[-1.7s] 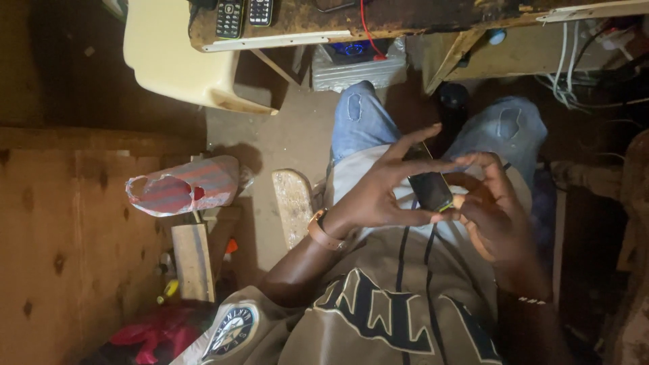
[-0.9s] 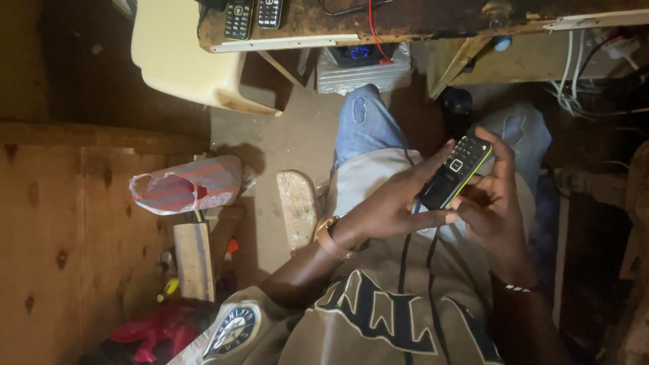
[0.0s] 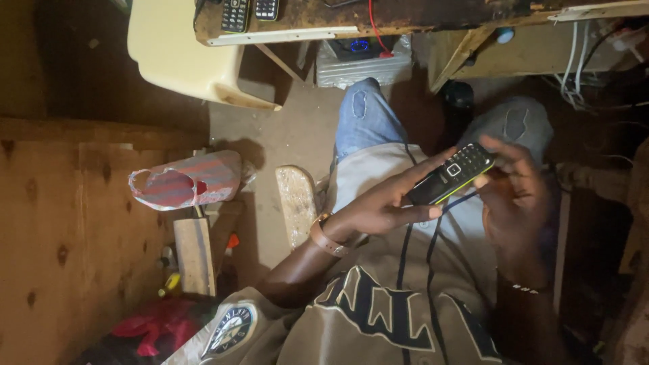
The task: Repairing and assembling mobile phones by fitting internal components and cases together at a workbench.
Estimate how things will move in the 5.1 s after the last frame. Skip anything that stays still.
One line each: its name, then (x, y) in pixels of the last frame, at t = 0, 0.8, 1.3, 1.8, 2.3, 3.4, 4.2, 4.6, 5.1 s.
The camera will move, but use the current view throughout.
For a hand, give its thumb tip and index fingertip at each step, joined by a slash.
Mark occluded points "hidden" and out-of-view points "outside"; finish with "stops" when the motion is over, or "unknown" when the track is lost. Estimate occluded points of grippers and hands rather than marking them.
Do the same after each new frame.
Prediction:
lime-green phone body: (452, 178) (446, 184) (427, 190) (433, 199) (439, 185) (449, 183) (456, 189) (471, 165) (444, 164)
black phone front cover with keypad: (450, 174) (446, 178) (428, 185) (433, 195) (440, 180) (416, 140) (352, 50) outside hidden
left hand: (441, 213)/(454, 151) (428, 206)/(447, 155) (413, 208)/(433, 170) (414, 223)/(437, 180) (418, 205)/(439, 165) (389, 166)/(407, 141) outside (346, 79)/(388, 94) (447, 189)/(434, 106)
right hand: (477, 179)/(485, 145) (479, 188)/(478, 150) (471, 201)/(461, 172) (480, 194)/(476, 182) (484, 193)/(469, 161) (480, 191)/(487, 158) (494, 202)/(506, 168) (490, 201)/(516, 170) (508, 203)/(503, 192)

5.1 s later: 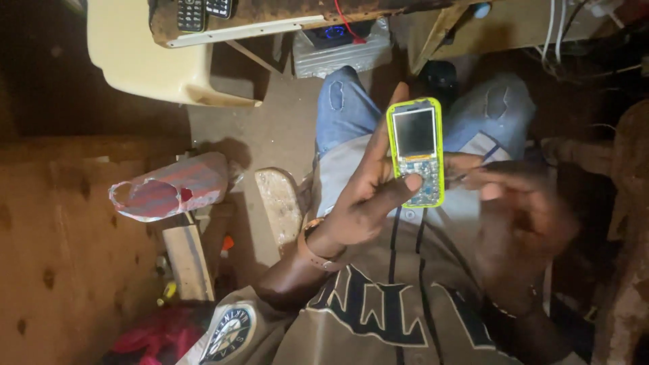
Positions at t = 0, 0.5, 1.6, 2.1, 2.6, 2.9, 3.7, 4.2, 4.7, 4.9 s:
lime-green phone body: (417, 153) (444, 185) (440, 192) (441, 198) (440, 197) (435, 192) (368, 145) (420, 142) (478, 121) (487, 116)
left hand: (421, 181)/(403, 91) (440, 208)/(440, 119) (425, 214)/(434, 130) (432, 235)/(439, 129) (411, 238)/(438, 132) (425, 224)/(440, 132) (386, 170)/(367, 96) (443, 168)/(425, 94) (493, 148)/(480, 78) (473, 156)/(504, 69)
right hand: (489, 186)/(483, 175) (485, 177)/(484, 154) (437, 230)/(442, 245) (490, 169)/(488, 160) (493, 178)/(490, 166) (486, 174)/(486, 164) (407, 192)/(396, 176) (439, 190)/(433, 176) (497, 160)/(491, 151) (520, 149)/(505, 139)

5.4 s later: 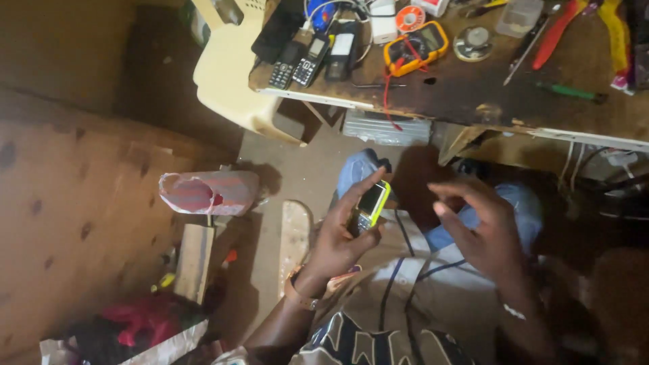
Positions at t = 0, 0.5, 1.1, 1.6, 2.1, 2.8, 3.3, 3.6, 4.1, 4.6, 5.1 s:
lime-green phone body: (369, 209) (268, 196) (259, 174) (292, 153) (382, 172) (410, 218) (408, 213) (411, 221) (402, 219) (390, 190) (420, 190)
black phone battery with green edge: hidden hidden hidden hidden hidden (450, 228) (432, 235) (410, 239) (393, 236) hidden hidden
left hand: (378, 227)/(380, 171) (285, 208)/(270, 161) (277, 185)/(261, 143) (305, 170)/(301, 118) (363, 166)/(400, 124) (387, 207)/(429, 172) (378, 198)/(424, 174) (382, 204)/(437, 184) (377, 205)/(422, 182) (361, 194)/(393, 140) (402, 196)/(399, 144)
right hand: (437, 205)/(431, 189) (383, 77)/(449, 21) outside unknown

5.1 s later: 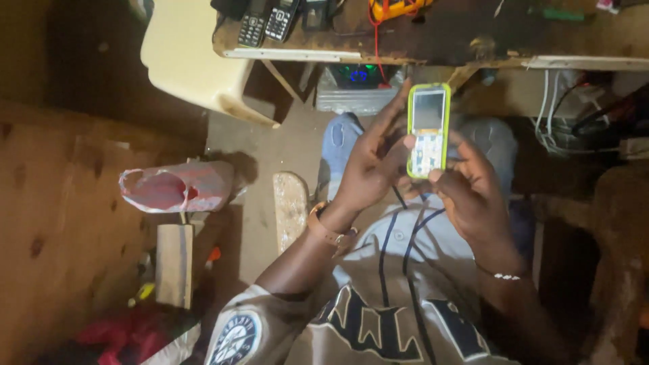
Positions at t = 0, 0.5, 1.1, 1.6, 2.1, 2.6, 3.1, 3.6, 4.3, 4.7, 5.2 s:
lime-green phone body: (428, 131) (436, 152) (450, 147) (456, 148) (454, 145) (456, 144) (468, 151) stops
left hand: (410, 139)/(402, 81) (422, 161)/(420, 130) (439, 154)/(433, 135) (443, 153)/(444, 140) (444, 151)/(441, 137) (442, 149)/(443, 142) (461, 158)/(461, 147) (456, 160)/(457, 149) stops
right hand: (431, 174)/(432, 133) (444, 166)/(432, 148) (463, 175)/(453, 138) (470, 176)/(457, 144) (469, 173)/(449, 152) (463, 180)/(446, 154) (474, 174)/(452, 181) (473, 174)/(457, 183) (473, 173)/(459, 189) stops

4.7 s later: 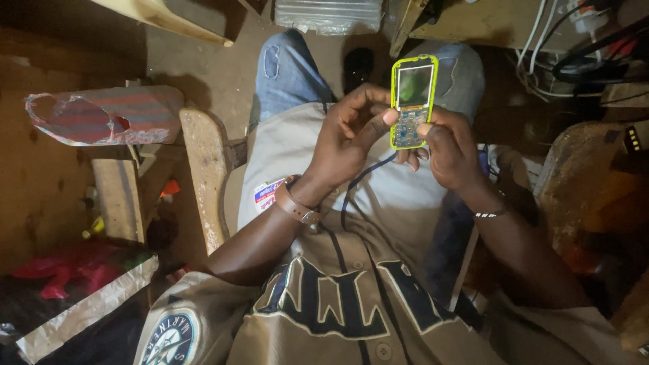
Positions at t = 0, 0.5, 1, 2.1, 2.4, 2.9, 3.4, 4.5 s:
lime-green phone body: (413, 102) (412, 104) (411, 105) (411, 104) (411, 104) (412, 103) (409, 104) (351, 120)
left hand: (396, 113)/(400, 99) (392, 113)/(397, 100) (391, 115)/(397, 101) (392, 114)/(398, 102) (393, 113)/(399, 101) (394, 113)/(399, 100) (390, 113)/(396, 101) (355, 144)/(372, 120)
right hand: (418, 128)/(402, 144) (415, 128)/(402, 147) (416, 128)/(403, 149) (418, 127)/(404, 145) (417, 128)/(404, 146) (417, 127)/(403, 144) (416, 127)/(402, 145) (395, 149)/(396, 141)

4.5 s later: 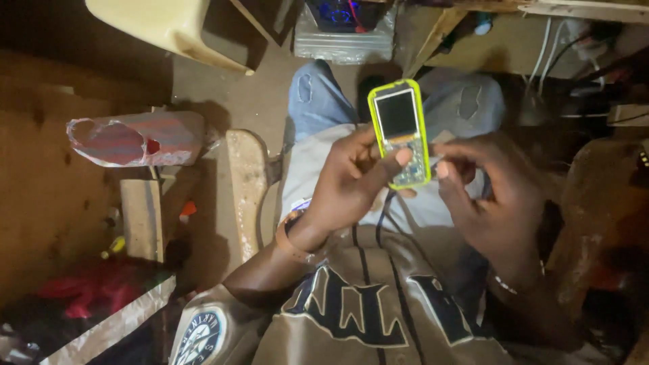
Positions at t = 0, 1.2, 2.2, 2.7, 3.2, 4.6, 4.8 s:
lime-green phone body: (401, 135) (358, 143) hidden hidden hidden (366, 165) (360, 166)
left hand: (407, 154)/(417, 135) (359, 170)/(375, 138) unknown
right hand: (440, 159)/(440, 152) (382, 175)/(373, 177) (470, 162)/(472, 151) (472, 168)/(471, 158) (471, 164)/(472, 162) (354, 203)/(385, 160) (362, 189)/(379, 160)

